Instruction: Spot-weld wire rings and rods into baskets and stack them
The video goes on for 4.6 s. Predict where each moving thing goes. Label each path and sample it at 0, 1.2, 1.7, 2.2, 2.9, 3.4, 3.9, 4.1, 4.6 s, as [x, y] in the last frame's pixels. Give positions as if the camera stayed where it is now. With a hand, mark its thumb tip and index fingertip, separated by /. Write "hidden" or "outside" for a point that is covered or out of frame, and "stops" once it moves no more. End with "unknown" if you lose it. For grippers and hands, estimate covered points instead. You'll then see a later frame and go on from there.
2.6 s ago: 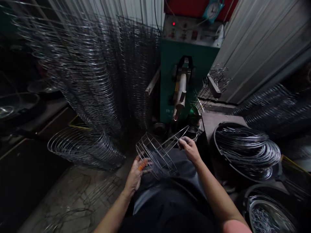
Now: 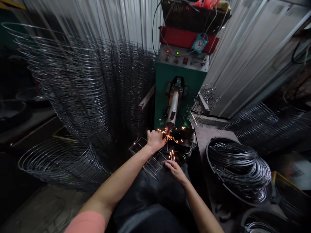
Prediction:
wire basket: [148, 159] [147, 168] [147, 177] [148, 171] [142, 176] [141, 178] [142, 179] [142, 177] [145, 166]
small wire piece: hidden hidden hidden hidden [168, 155] [167, 157] [168, 156] [168, 153] [167, 143]
left hand: [165, 138]/[161, 138] [147, 192]/[145, 170] [142, 176]/[140, 174] [142, 175]/[139, 170] [136, 180]/[135, 176] [135, 173]/[124, 159] [167, 162]/[166, 157] [166, 159]/[164, 154] [166, 149]/[164, 146]
right hand: [165, 163]/[162, 166] outside unknown

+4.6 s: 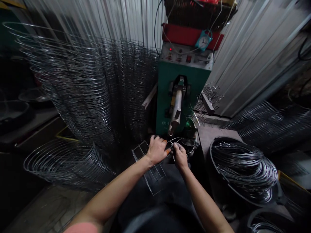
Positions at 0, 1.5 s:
wire basket: [150, 167] [150, 159]
left hand: [171, 149]/[169, 147] [169, 138]/[164, 137]
right hand: [174, 143]/[173, 148] [168, 164]/[167, 167]

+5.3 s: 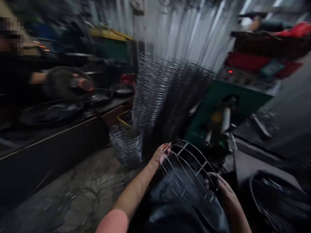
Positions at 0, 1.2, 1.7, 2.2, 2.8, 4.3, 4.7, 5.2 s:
wire basket: [187, 172] [216, 185] [213, 179] [205, 177] [201, 164] [200, 160] [204, 156] [205, 154]
curved wire handle: hidden hidden outside outside [223, 167] [221, 156] [218, 153] [219, 150]
left hand: [171, 145]/[171, 145] [218, 181]/[210, 172] [215, 176]/[208, 168] [204, 170]/[200, 163] [197, 144]/[202, 154] [202, 149]/[197, 152] [206, 146]/[202, 148] [207, 143]/[202, 146]
right hand: [218, 181]/[211, 177] outside outside outside [245, 184]/[241, 180] [230, 159]/[227, 159] [223, 154]/[220, 156] [223, 151]/[220, 153]

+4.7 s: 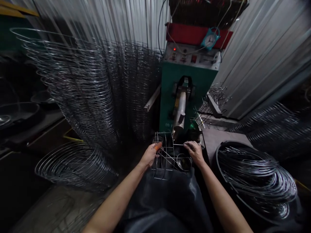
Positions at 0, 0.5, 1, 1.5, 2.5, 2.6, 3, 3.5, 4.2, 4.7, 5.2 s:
wire basket: [164, 155] [165, 152] [164, 153] [165, 152] [164, 147] [164, 147] [165, 146] [164, 146] [161, 205] [163, 177] [162, 160]
curved wire handle: [179, 145] [180, 141] [179, 140] [183, 140] [182, 137] [182, 137] [182, 135] [182, 138] [198, 143] [193, 165] [188, 153]
left hand: [163, 143]/[162, 146] [164, 140]/[162, 143] [165, 138]/[162, 142] [167, 141]/[164, 142] [166, 138]/[162, 139] [166, 138]/[162, 138] [168, 136]/[162, 136] [167, 137]/[163, 137] [148, 178]/[152, 179] [157, 189]/[153, 173] [164, 159]/[159, 150]
right hand: [184, 144]/[182, 145] [184, 140]/[183, 142] [182, 142]/[182, 140] [186, 147]/[184, 146] [186, 143]/[184, 144] [186, 143]/[184, 143] [185, 141]/[184, 141] [184, 143]/[183, 144] [182, 212]/[178, 207] [176, 192]/[171, 189] [176, 176]/[175, 168]

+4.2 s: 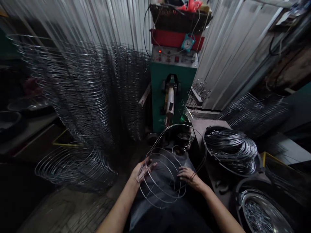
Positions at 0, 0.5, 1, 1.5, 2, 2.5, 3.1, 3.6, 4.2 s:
wire basket: [163, 177] [162, 156] [160, 142] [159, 140] [160, 138] [162, 138] [161, 136] stops
curved wire handle: [187, 127] [184, 143] [179, 134] [172, 132] [171, 128] stops
left hand: [150, 159]/[153, 160] [158, 163]/[153, 154] [161, 140]/[156, 135] [159, 135]/[155, 134] [162, 131]/[157, 131] [163, 129]/[158, 130] [161, 128]/[156, 129] stops
right hand: [179, 179]/[176, 178] [173, 164]/[169, 164] [171, 151]/[170, 147] [173, 131]/[173, 132] [172, 127]/[173, 129] [172, 125]/[173, 127] [174, 128]/[176, 131] [173, 125]/[175, 128] [172, 129]/[174, 131]

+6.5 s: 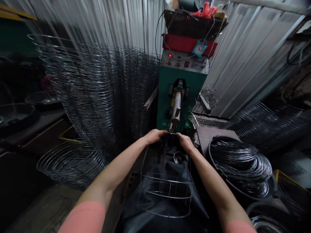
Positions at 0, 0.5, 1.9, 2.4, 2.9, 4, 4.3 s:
wire basket: [167, 191] [166, 192] [167, 187] [168, 187] [150, 189] [152, 167] [153, 170]
curved wire handle: [171, 133] [169, 134] [167, 133] [166, 134] [172, 147] [176, 147] [178, 145]
left hand: [162, 138]/[168, 133] [162, 136]/[167, 133] [138, 194]/[144, 202] [142, 188]/[148, 191] [143, 192]/[138, 186] [143, 166]/[130, 156] [173, 159]/[168, 149]

